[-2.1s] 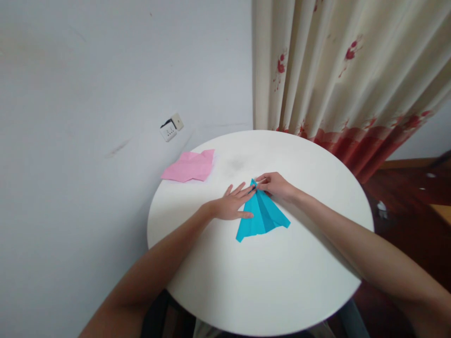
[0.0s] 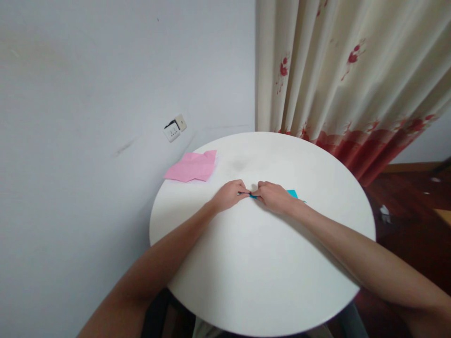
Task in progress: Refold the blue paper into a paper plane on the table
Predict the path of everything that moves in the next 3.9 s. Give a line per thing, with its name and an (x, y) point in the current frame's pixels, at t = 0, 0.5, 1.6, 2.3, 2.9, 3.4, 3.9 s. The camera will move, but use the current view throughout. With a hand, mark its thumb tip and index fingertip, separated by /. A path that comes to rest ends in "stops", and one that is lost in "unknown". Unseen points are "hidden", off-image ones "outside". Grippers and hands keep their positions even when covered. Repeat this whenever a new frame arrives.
blue paper plane: (289, 194) (274, 186) (267, 178) (273, 174) stops
left hand: (250, 195)/(252, 196) (247, 191)/(247, 189) (252, 203)/(253, 184) unknown
right hand: (258, 196)/(252, 198) (243, 207)/(249, 191) (259, 184)/(269, 172) (259, 185)/(257, 175) (250, 192)/(250, 179) (251, 192)/(250, 179) (254, 184)/(259, 173)

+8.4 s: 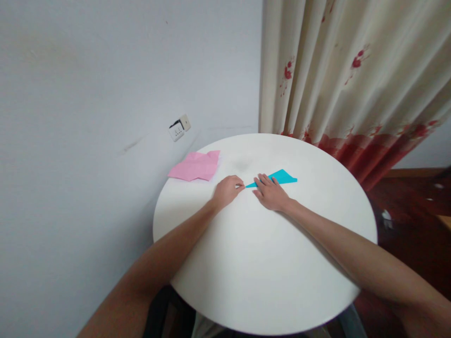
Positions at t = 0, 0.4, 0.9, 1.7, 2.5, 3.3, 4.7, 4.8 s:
blue paper plane: (275, 177) (274, 176) (274, 176) (274, 176) (273, 177) (270, 178) (258, 188) (258, 188)
left hand: (244, 186)/(245, 187) (243, 186)/(245, 188) (242, 184)/(241, 186) (254, 196)/(256, 181) (244, 201)/(243, 190) (249, 189)/(251, 188) (245, 185)/(247, 191) (245, 185)/(247, 191)

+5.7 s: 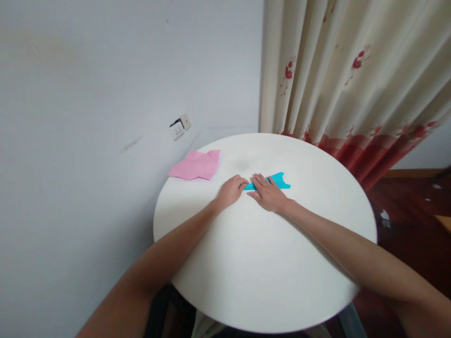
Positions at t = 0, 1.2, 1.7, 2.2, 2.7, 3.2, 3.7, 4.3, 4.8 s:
left hand: (245, 184)/(249, 186) (248, 191)/(252, 188) (248, 191)/(252, 187) (248, 196)/(247, 187) (235, 192)/(229, 193) (251, 197)/(253, 183) stops
right hand: (249, 192)/(252, 178) (261, 182)/(266, 171) (253, 190)/(251, 177) (250, 193)/(250, 180) (250, 193)/(250, 180) (254, 192)/(252, 179) (265, 182)/(270, 172) (252, 191)/(252, 178) (251, 194)/(251, 180)

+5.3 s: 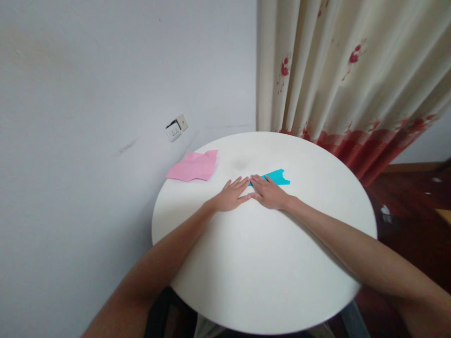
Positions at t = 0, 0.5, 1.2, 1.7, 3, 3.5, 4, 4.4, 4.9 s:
right hand: (249, 194)/(249, 179) (253, 188)/(257, 176) (267, 176)/(273, 165) (251, 193)/(250, 180) (251, 193)/(251, 179) (250, 193)/(250, 179) (254, 187)/(259, 176) (260, 184)/(271, 172) (251, 190)/(254, 176)

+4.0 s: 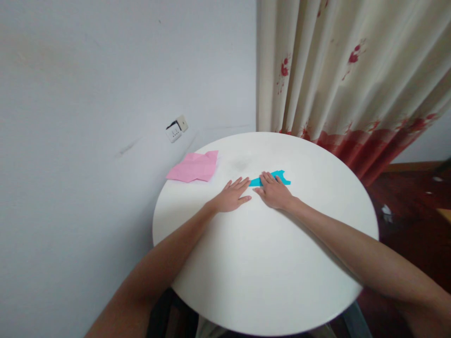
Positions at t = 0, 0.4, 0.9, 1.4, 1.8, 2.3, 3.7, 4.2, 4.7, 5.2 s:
blue paper plane: (272, 176) (265, 179) (269, 176) (270, 176) (269, 176) (269, 176) (263, 180) (269, 177) (273, 177) (259, 187)
right hand: (254, 187)/(260, 176) (261, 184)/(271, 172) (252, 190)/(254, 177) (251, 190)/(254, 178) (251, 191)/(256, 178) (251, 190)/(255, 178) (263, 178)/(264, 166) (255, 191)/(253, 179) (257, 188)/(256, 184) (257, 189)/(255, 190)

